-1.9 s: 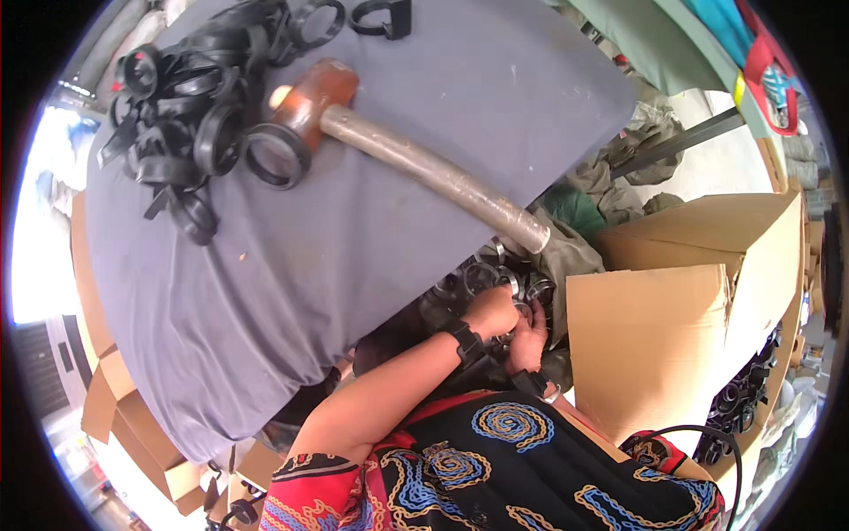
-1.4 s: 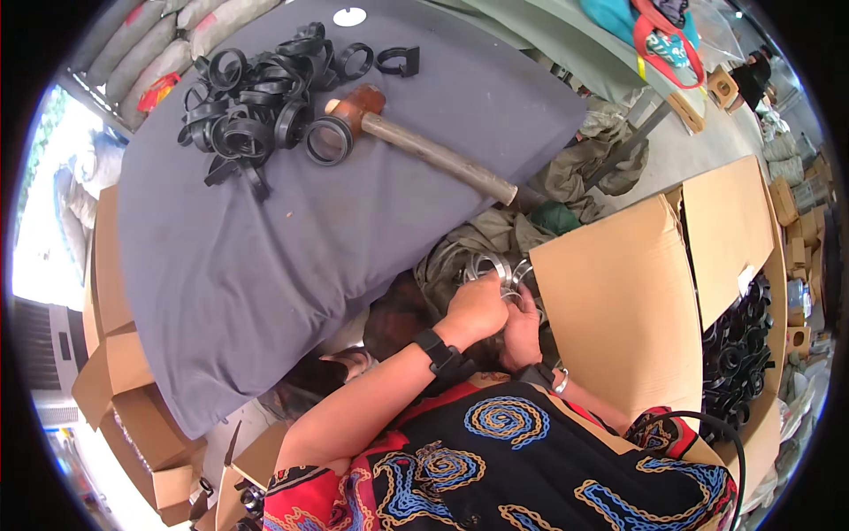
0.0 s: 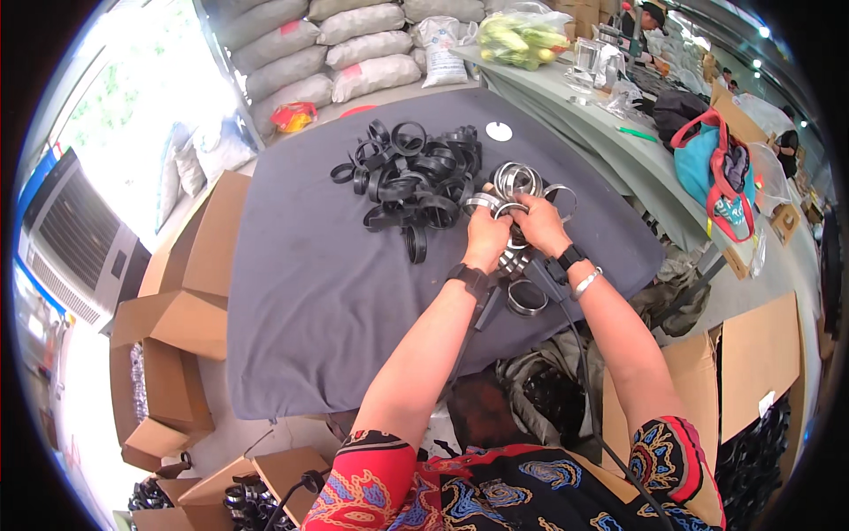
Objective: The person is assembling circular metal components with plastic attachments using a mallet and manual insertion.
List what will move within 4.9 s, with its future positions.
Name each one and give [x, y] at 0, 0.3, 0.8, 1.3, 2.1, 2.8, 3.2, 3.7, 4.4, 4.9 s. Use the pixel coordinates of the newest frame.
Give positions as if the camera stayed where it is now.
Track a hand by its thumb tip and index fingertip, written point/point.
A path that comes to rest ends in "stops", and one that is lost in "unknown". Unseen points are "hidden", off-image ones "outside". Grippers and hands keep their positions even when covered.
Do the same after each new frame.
bunch of shiny metal rings: [512, 206] [501, 215] [505, 232] stops
left hand: [507, 215]/[504, 203] [492, 216]/[477, 222] [478, 246]/[462, 248] [529, 336]/[541, 301] [529, 332]/[520, 297] [528, 331]/[517, 296] [526, 326]/[514, 292] [524, 338]/[513, 301] [524, 341]/[511, 299] [524, 334]/[513, 296]
right hand: [513, 212]/[513, 196] [518, 232]/[511, 205] [534, 225]/[503, 189] [518, 189]/[513, 155] [507, 181]/[502, 171] [504, 166]/[500, 154] [557, 376]/[553, 380] [544, 393]/[551, 377] [532, 385]/[542, 375] [548, 397]/[566, 392]

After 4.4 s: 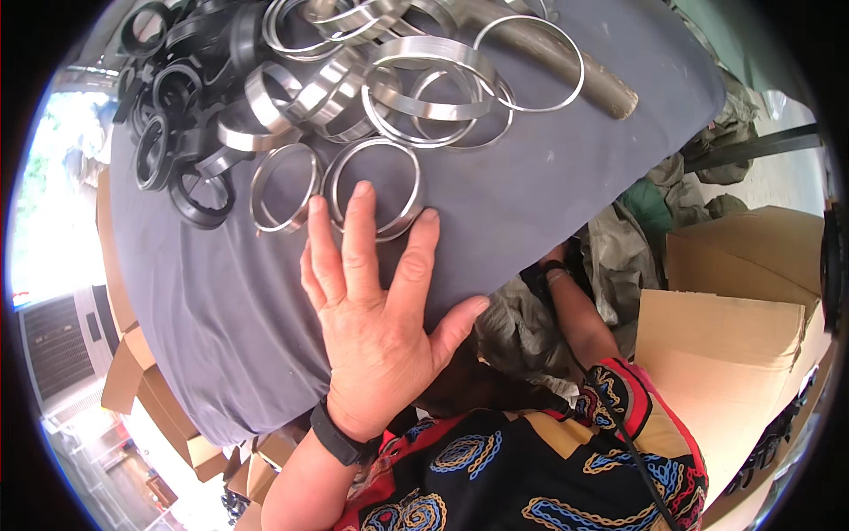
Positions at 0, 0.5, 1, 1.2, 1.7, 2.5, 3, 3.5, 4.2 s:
bunch of shiny metal rings: hidden [552, 252] [536, 292] [550, 303] outside [339, 15] [335, 15] [346, 8] [346, 8]
black plastic ring with tab: hidden hidden hidden hidden hidden hidden [144, 262] [144, 262] [188, 209]
left hand: [473, 297]/[423, 220] [471, 279]/[426, 210] [475, 263]/[430, 201] [473, 263]/[428, 202] [472, 261]/[428, 197] [476, 266]/[430, 191] [467, 262]/[420, 185] [469, 280]/[424, 206] [172, 161]/[183, 172]
right hand: [524, 237]/[534, 221] [546, 260]/[570, 249] [544, 302]/[576, 260] [583, 304]/[623, 246] unknown

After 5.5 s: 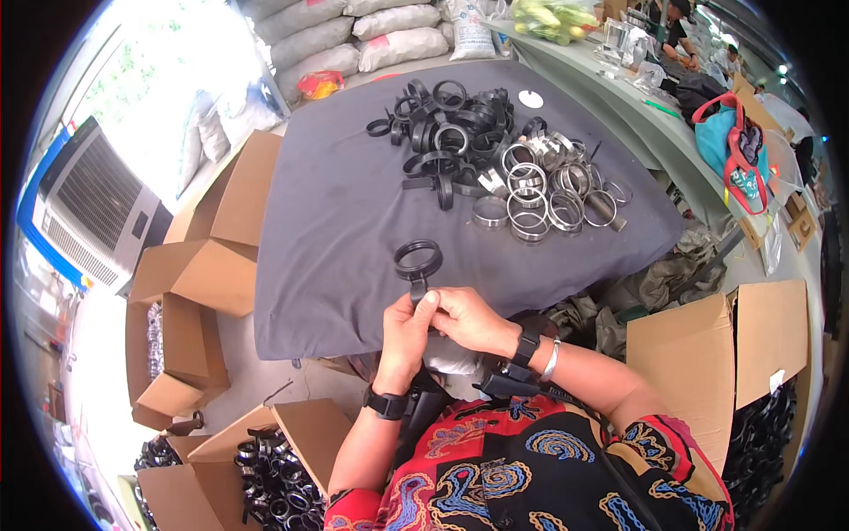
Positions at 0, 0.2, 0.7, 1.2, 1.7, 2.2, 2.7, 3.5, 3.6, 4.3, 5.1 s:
black plastic ring with tab: [418, 263] [374, 285] [360, 287] [368, 273] [362, 276] [352, 312] [362, 318] [354, 326] [352, 325] [350, 317] [315, 250]
shiny metal ring: [491, 211] [491, 211] [482, 205] [406, 275] [398, 297] [429, 278] [386, 297] [352, 320] [350, 318] [350, 311] [316, 244]
shiny metal ring: hidden hidden [491, 200] [430, 247] [465, 233] stops
black plastic ring with tab: [443, 190] [443, 190] [443, 190] [443, 190] [443, 190] [443, 190] [443, 190] [443, 190] [443, 190] [443, 190] [420, 238]
left hand: [430, 293]/[441, 299] [399, 286]/[412, 301] [385, 298]/[394, 309] [393, 280]/[400, 288] [363, 303]/[388, 320] [351, 338]/[363, 348] [361, 346]/[370, 357] [366, 346]/[376, 356] [367, 345]/[377, 356] [346, 343]/[353, 356] [383, 286]/[360, 258]
right hand: [424, 319]/[434, 317] [462, 262]/[460, 251] [493, 214]/[493, 219] [447, 273]/[450, 272] [416, 281]/[411, 292] [447, 304]/[447, 284] [415, 303]/[373, 279] [368, 330]/[345, 309] [358, 330]/[337, 306] [356, 294]/[345, 277] [424, 221]/[417, 230]

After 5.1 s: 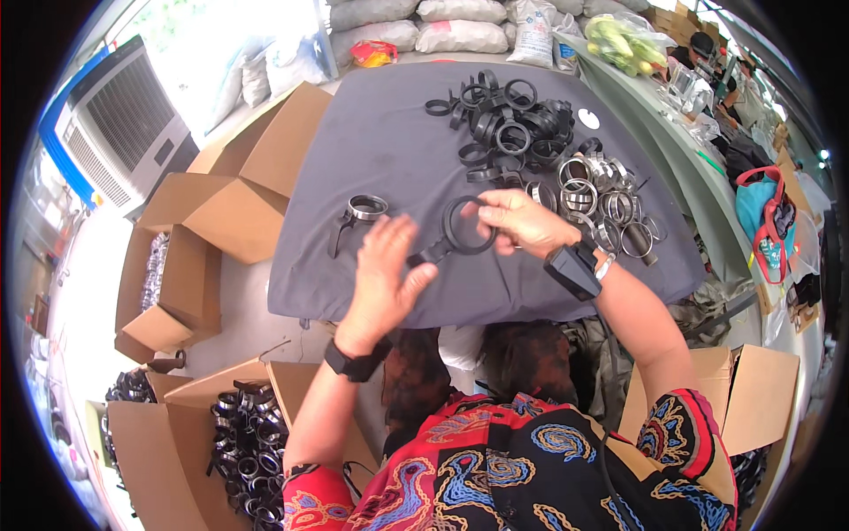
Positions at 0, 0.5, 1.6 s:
black plastic ring with tab: [467, 226] [410, 292] [395, 298]
shiny metal ring: [541, 196] [534, 200] [530, 220]
left hand: [422, 266]/[403, 232] [394, 316]/[394, 339] [385, 325]/[389, 343]
right hand: [477, 210]/[466, 217] [496, 244]/[517, 212] [497, 259]/[518, 235]

